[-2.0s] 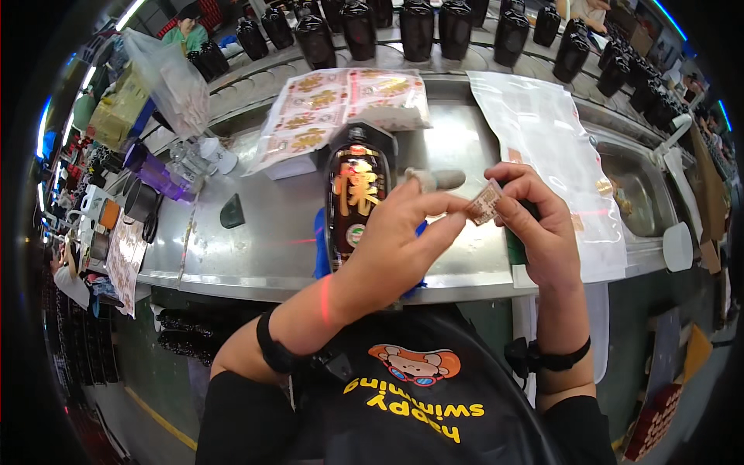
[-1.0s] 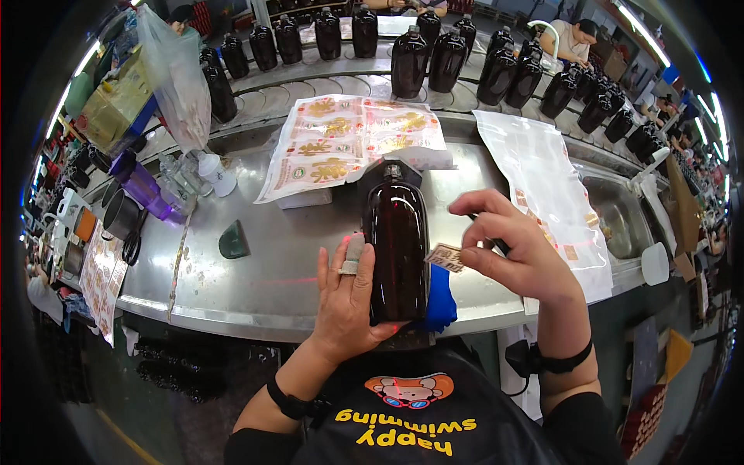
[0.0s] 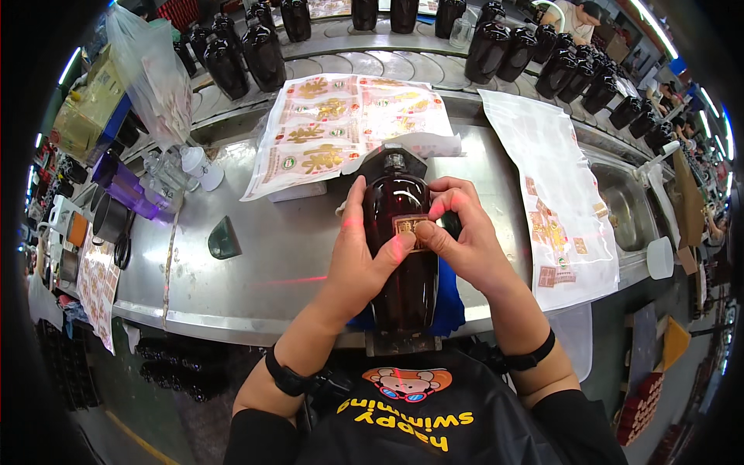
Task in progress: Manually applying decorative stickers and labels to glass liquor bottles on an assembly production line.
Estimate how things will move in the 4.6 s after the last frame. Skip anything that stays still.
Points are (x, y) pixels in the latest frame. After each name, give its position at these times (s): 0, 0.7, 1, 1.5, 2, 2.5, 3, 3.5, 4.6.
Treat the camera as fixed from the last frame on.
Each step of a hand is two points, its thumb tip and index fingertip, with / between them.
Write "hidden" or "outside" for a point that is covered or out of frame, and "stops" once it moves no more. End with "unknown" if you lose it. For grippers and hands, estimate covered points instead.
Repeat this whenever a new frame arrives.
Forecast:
small square gold decal: (410, 232) (408, 235) (414, 233) (543, 181) hidden hidden hidden hidden hidden
small square gold decal: hidden hidden hidden hidden (447, 221) (410, 230) (405, 230) (402, 230) (396, 232)
green plastic scraper: (449, 219) (452, 220) (467, 225) (485, 217) (500, 210) (473, 214) (448, 217) (447, 217) (439, 222)
left hand: (404, 236)/(360, 182) (393, 231)/(362, 184) (397, 237)/(395, 225) (401, 331)/(356, 238) (408, 327)/(364, 251) (400, 229)/(366, 181) (393, 223)/(366, 184) (392, 226)/(362, 184) (385, 230)/(363, 186)
right hand: (415, 229)/(433, 216) (419, 226)/(430, 219) (427, 229)/(437, 221) (547, 178)/(553, 176) (468, 221)/(478, 218) (417, 221)/(430, 213) (414, 220)/(430, 212) (413, 224)/(431, 214) (398, 230)/(429, 215)

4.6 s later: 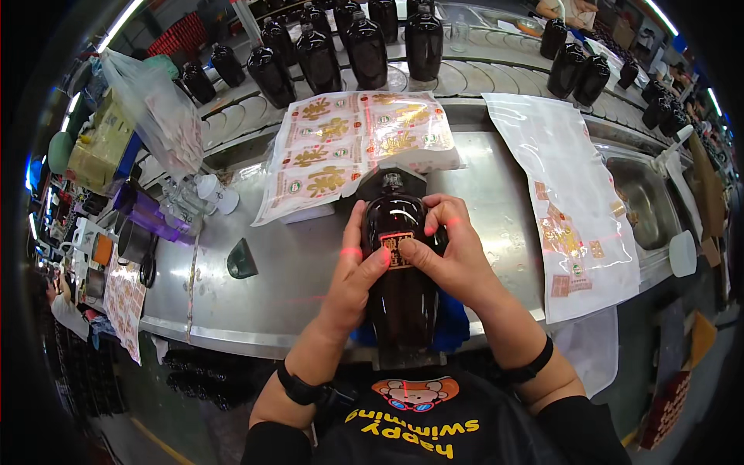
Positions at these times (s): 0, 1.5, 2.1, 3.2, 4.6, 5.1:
green plastic scraper: (439, 238) hidden (431, 277) (468, 235) (458, 242) (453, 254)
left hand: (383, 250)/(366, 205) (379, 240)/(368, 205) (386, 243)/(373, 201) (388, 235)/(379, 171) (389, 231)/(432, 175) (407, 243)/(388, 185)
right hand: (397, 249)/(430, 232) (398, 229)/(410, 225) (437, 302)/(432, 280) (450, 216)/(447, 215) (438, 223)/(437, 220) (431, 237)/(430, 236)

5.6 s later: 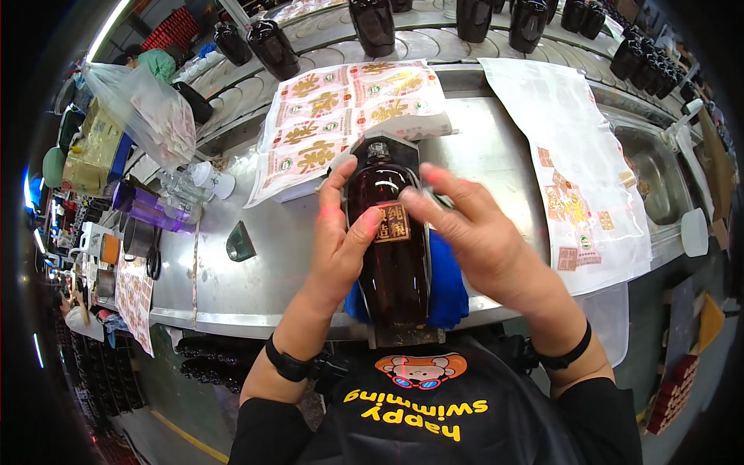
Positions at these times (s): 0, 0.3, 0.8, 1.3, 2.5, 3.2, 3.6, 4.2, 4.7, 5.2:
dark glass liquor bottle: (391, 239) (390, 241) (390, 241) (390, 241) (397, 236) (390, 240) (391, 241) (247, 366) (261, 370) (261, 353)
dark glass liquor bottle: hidden hidden hidden hidden hidden hidden hidden hidden (600, 21) (626, 41)
small square gold decal: (391, 222) (390, 221) (390, 220) (391, 221) (402, 213) (398, 221) (394, 242) hidden hidden hidden
green plastic scraper: (439, 200) (439, 206) (438, 214) (448, 213) (414, 167) (439, 146) hidden hidden hidden hidden
left hand: (374, 210)/(359, 164) (371, 209)/(357, 162) (382, 225)/(358, 162) (380, 235)/(361, 165) (410, 313)/(354, 246) (386, 297)/(385, 223) (368, 150)/(399, 168) (188, 355)/(199, 332) (244, 368)/(238, 369) (254, 349)/(248, 355)
right hand: (452, 231)/(406, 196) (435, 245)/(398, 215) (439, 243)/(400, 222) (440, 221)/(430, 185) (412, 179)/(413, 162) (439, 148)/(444, 131) outside unknown

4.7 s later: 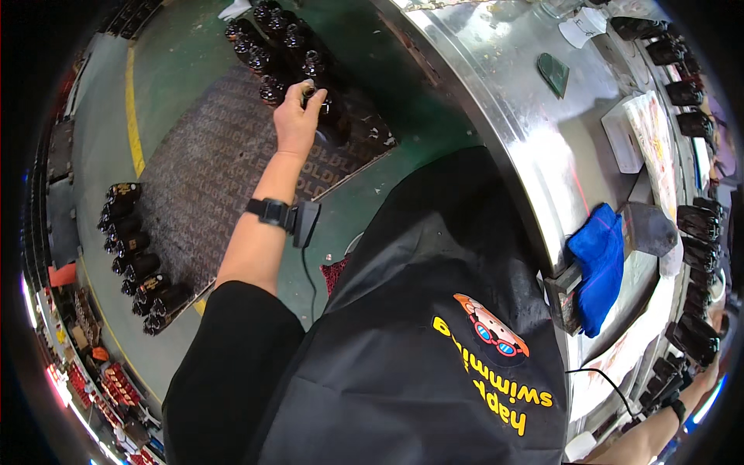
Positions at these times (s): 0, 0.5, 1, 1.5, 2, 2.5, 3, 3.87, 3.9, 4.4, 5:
dark glass liquor bottle: (327, 114) (336, 101) hidden hidden hidden hidden hidden hidden hidden hidden hidden
dark glass liquor bottle: (694, 337) (686, 360) (633, 286) (617, 250) (615, 236) (617, 232) (662, 305) stops
green plastic scraper: hidden hidden (664, 347) hidden hidden hidden hidden hidden hidden hidden (605, 362)
small square gold decal: hidden hidden hidden (611, 335) (611, 335) (611, 335) (611, 335) (607, 327) (608, 328) (602, 321) (601, 321)
left hand: (323, 92)/(309, 85) (341, 91)/(325, 87) (573, 277)/(641, 242) (571, 288)/(629, 222) (566, 255)/(600, 211) (568, 250)/(596, 193) (645, 309)/(665, 236) (621, 334)/(621, 339) (621, 337)/(623, 344) (614, 327)/(618, 333) (614, 327)/(616, 333)

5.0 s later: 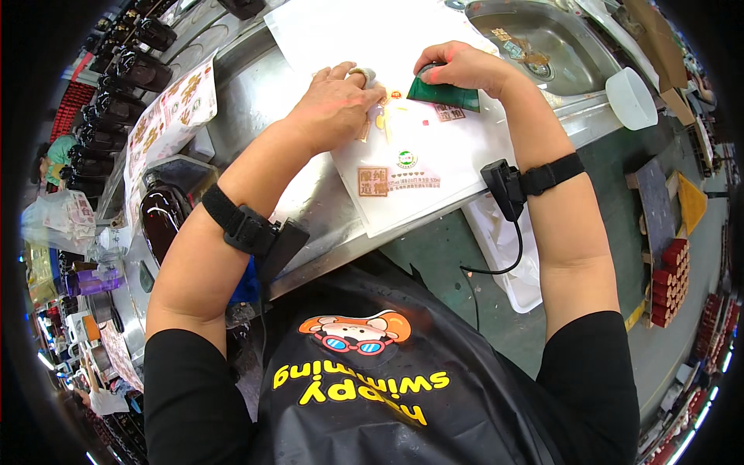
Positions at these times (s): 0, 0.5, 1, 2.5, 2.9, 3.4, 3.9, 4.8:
green plastic scraper: (443, 93) (441, 77) (432, 74) hidden hidden (464, 105) (464, 105) (461, 132)
large gold calligraphy decal: (401, 130) (402, 129) (402, 130) (405, 151) (407, 149) (408, 146) (411, 137) (413, 140)
small square gold decal: (364, 128) (364, 128) (366, 130) hidden hidden (382, 139) (389, 113) (392, 116)
left hand: (358, 110)/(380, 91) (363, 112)/(381, 94) (366, 109)/(381, 94) (401, 135)/(408, 125) (396, 124)/(405, 93) (399, 119)/(395, 128) (396, 94)/(389, 90) (402, 83)/(402, 97)
right hand: (426, 77)/(419, 73) (419, 68)/(409, 63) (410, 68)/(400, 66) (462, 151)/(451, 123) (423, 140)/(423, 129) (434, 138)/(431, 125) (427, 118)/(432, 86) (416, 135)/(412, 134)

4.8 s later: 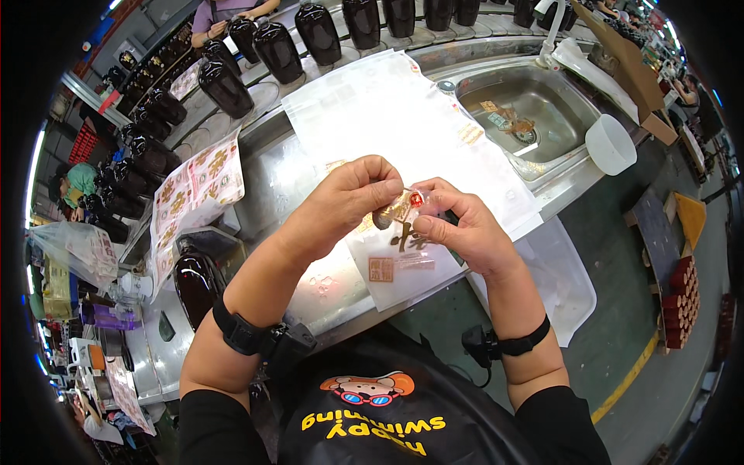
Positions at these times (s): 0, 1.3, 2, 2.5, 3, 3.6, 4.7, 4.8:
dark glass liquor bottle: (199, 287) (199, 287) (199, 287) (199, 287) (199, 287) (199, 287) (214, 305) (228, 303)
green plastic scraper: (451, 219) (454, 252) (457, 249) (458, 235) (458, 220) hidden hidden hidden
large gold calligraphy decal: (412, 232) (416, 241) (417, 240) (417, 245) (411, 249) (443, 229) (402, 109) (371, 113)
small square gold decal: (395, 208) (400, 207) (396, 214) (397, 223) (392, 227) (400, 211) stops
left hand: (402, 184)/(402, 194) (383, 232)/(399, 211) (395, 227)/(401, 203) (390, 211)/(389, 215) (388, 202)/(387, 215) (398, 202)/(390, 204) (256, 383)/(198, 321) (270, 369)/(203, 318)
right hand: (415, 225)/(412, 223) (419, 229)/(408, 228) (419, 238)/(416, 236) (419, 233)/(428, 226) (423, 242)/(426, 239) (464, 209)/(473, 208) (390, 92)/(398, 87) (369, 98)/(380, 94)

